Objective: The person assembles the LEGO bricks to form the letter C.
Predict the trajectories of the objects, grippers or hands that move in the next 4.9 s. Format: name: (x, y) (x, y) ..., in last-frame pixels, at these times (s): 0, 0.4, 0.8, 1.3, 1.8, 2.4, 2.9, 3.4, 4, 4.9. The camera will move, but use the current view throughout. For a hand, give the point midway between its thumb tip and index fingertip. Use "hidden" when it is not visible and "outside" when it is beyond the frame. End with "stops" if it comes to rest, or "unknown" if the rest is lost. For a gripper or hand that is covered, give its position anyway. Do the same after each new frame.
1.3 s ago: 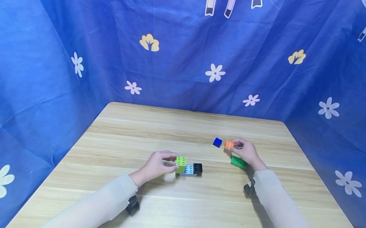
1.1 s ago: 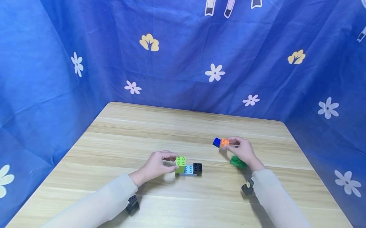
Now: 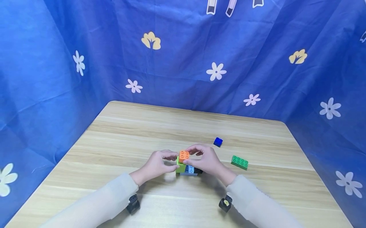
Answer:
right hand: (175, 157) (174, 162) (174, 163) (175, 163) (175, 163) (181, 159) (202, 157) (221, 156) (231, 160) (229, 162)

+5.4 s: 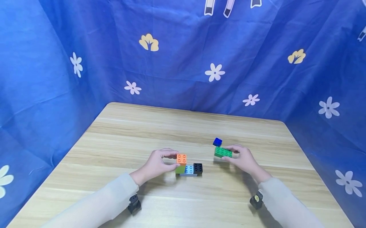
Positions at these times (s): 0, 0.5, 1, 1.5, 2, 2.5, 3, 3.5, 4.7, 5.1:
long green brick: (224, 153) (203, 153) (193, 155) stops
right hand: (213, 153) (194, 154) (183, 157) (181, 159) (182, 160) (181, 160) (182, 157) (197, 148) (209, 143) (207, 145)

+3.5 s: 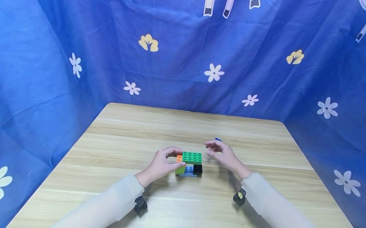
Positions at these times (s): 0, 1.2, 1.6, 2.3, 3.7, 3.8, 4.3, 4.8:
dark blue square brick: (218, 139) (217, 143) (216, 145) (207, 157) (203, 159) stops
right hand: (197, 148) (208, 143) (207, 145) (198, 159) (191, 162) stops

